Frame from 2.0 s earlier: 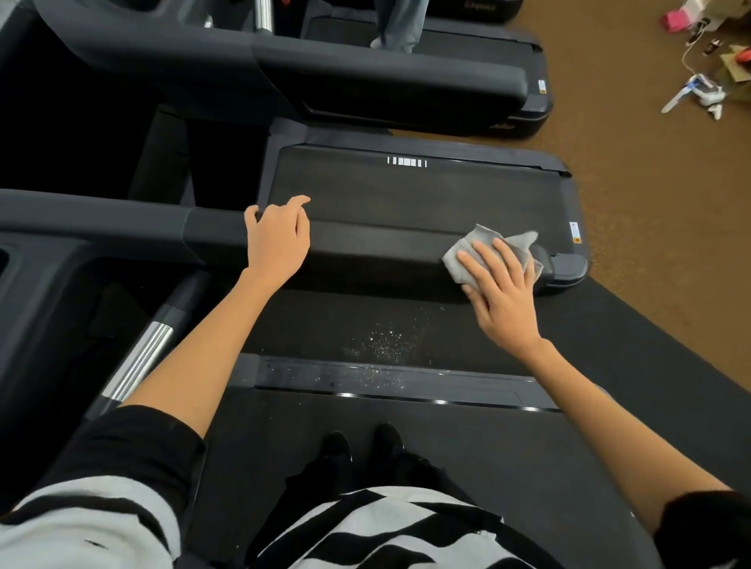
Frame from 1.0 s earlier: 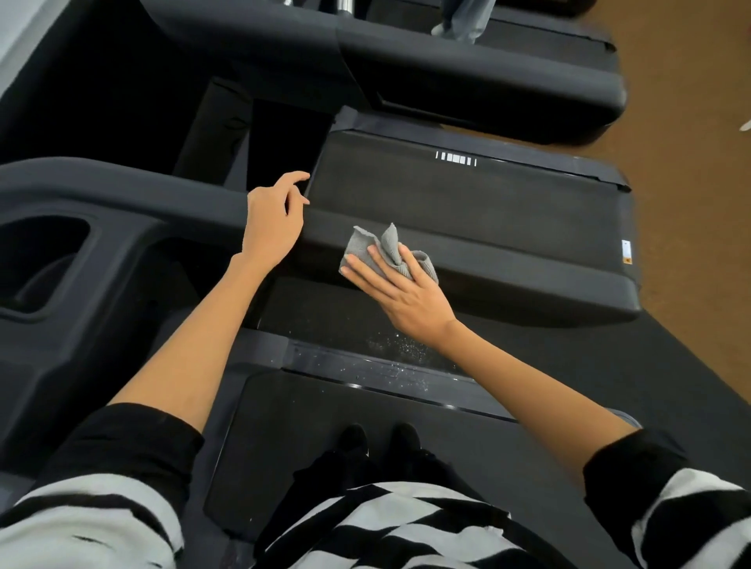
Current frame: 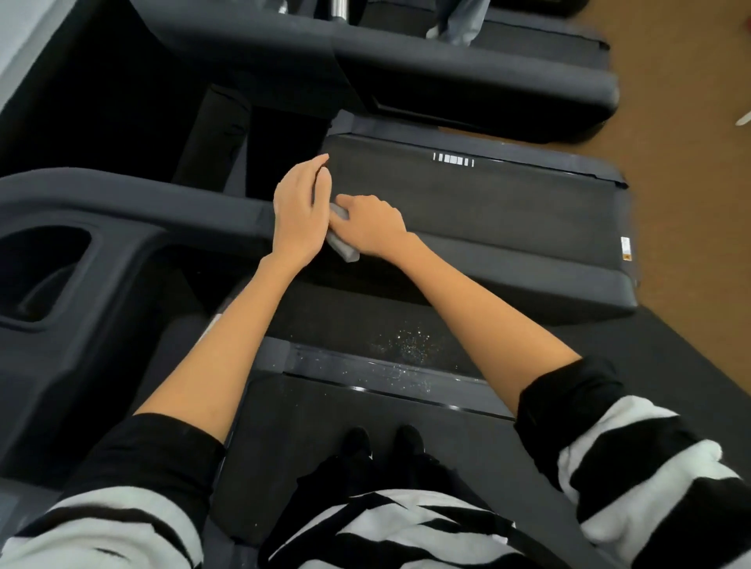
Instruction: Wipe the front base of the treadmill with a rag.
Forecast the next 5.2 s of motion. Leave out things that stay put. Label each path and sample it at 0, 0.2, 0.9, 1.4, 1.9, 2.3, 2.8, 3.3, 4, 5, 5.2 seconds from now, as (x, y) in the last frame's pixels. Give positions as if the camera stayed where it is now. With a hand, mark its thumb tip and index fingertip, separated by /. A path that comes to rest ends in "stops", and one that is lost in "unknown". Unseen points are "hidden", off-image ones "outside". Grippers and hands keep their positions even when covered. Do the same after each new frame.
gray cleaning rag: (345, 231) (387, 236) (580, 285) (596, 280) (578, 273) (548, 273) (501, 254) (406, 237) (347, 246) (239, 212) (204, 207)
left hand: (320, 172)/(324, 158) (363, 188)/(365, 170) (414, 222)/(409, 234) (404, 235)/(405, 223) (405, 236)/(405, 224) (399, 238)/(396, 220) (347, 232)/(343, 212) (315, 225)/(315, 205) (355, 220)/(337, 183) (243, 187)/(234, 206) (195, 182)/(192, 208)
right hand: (327, 205)/(345, 225) (372, 210)/(390, 236) (589, 275)/(581, 261) (608, 270)/(606, 260) (549, 250)/(551, 258) (517, 292)/(514, 255) (468, 235)/(473, 236) (372, 248)/(377, 220) (366, 204)/(356, 173) (404, 222)/(410, 205) (402, 222)/(409, 206)

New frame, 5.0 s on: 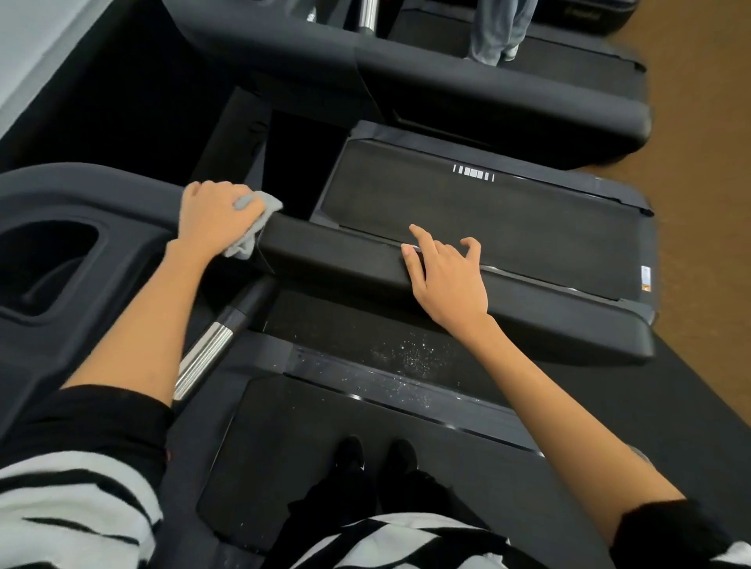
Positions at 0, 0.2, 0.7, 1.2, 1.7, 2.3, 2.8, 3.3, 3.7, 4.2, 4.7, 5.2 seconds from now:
gray cleaning rag: (246, 221) (212, 213) (273, 220) (340, 235) (480, 273) (540, 291) (595, 316) (635, 321) (609, 274) (489, 237) (246, 308) outside
left hand: (252, 197)/(242, 214) (206, 188)/(200, 214) (296, 220)/(293, 218) (365, 236)/(367, 229) (535, 292)/(518, 281) (506, 254)/(524, 233) (483, 276)/(471, 266) (464, 282)/(462, 258) (497, 281)/(489, 264) (471, 242)/(467, 219) (187, 311)/(189, 300) outside
right hand: (412, 246)/(421, 228) (410, 246)/(419, 228) (410, 246)/(419, 229) (421, 244)/(423, 225) (535, 233)/(532, 206) (523, 294)/(542, 262) (577, 326)/(580, 304) (646, 300)/(637, 330) (620, 277)/(627, 232) (493, 233)/(507, 211) (256, 290)/(275, 282) outside

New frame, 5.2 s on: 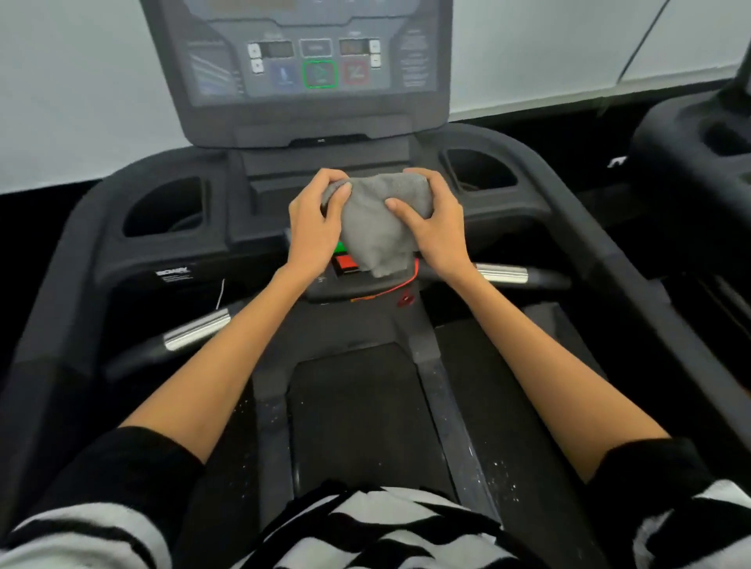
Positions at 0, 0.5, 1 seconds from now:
gray cleaning rag: (379, 219) (231, 290) (224, 318)
left hand: (346, 186)/(349, 190) (189, 265)/(193, 266) (189, 292)/(178, 286)
right hand: (393, 201)/(409, 180) (242, 261)/(247, 255) (233, 285)/(241, 279)

